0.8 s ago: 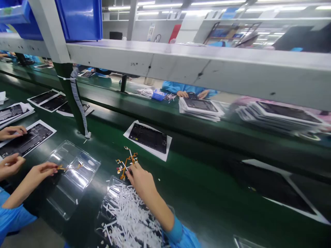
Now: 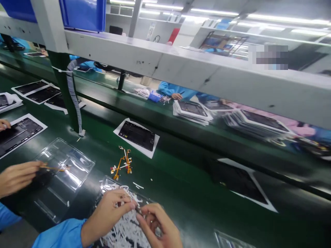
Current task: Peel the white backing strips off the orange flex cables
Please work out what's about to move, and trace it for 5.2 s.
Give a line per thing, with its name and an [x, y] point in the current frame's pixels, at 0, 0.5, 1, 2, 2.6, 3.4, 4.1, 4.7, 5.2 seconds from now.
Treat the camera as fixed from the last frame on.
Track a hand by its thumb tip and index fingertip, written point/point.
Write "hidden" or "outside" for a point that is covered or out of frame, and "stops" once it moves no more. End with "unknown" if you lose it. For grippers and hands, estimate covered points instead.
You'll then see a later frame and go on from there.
orange flex cable: [139, 209] [151, 230] [153, 233] [140, 231] [144, 232] outside [146, 235] [142, 238] [144, 242]
left hand: [136, 203]/[138, 211] [143, 227]/[145, 218] [142, 231]/[145, 222] [131, 228]/[140, 219] [135, 228]/[139, 224] [129, 242]/[131, 235] [130, 226]/[138, 228] [135, 234]/[144, 234] [124, 219]/[135, 209]
right hand: [137, 214]/[137, 211] [157, 237]/[150, 242] [156, 236]/[150, 239] [143, 239]/[138, 242] [145, 238]/[140, 242] outside [149, 239]/[141, 241] [144, 244]/outside [148, 247]/outside

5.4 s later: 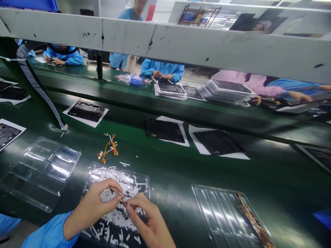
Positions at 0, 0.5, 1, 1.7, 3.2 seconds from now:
orange flex cable: [123, 201] [126, 197] [129, 198] [138, 204] [124, 198]
left hand: [117, 195]/[121, 194] [107, 184]/[114, 182] [119, 196]/[124, 195] [110, 186]/[113, 190] [123, 195]/[122, 201]
right hand: [126, 204]/[123, 211] [128, 202]/[123, 202] [131, 200]/[126, 203] [150, 210]/[142, 204] [128, 202]/[125, 202]

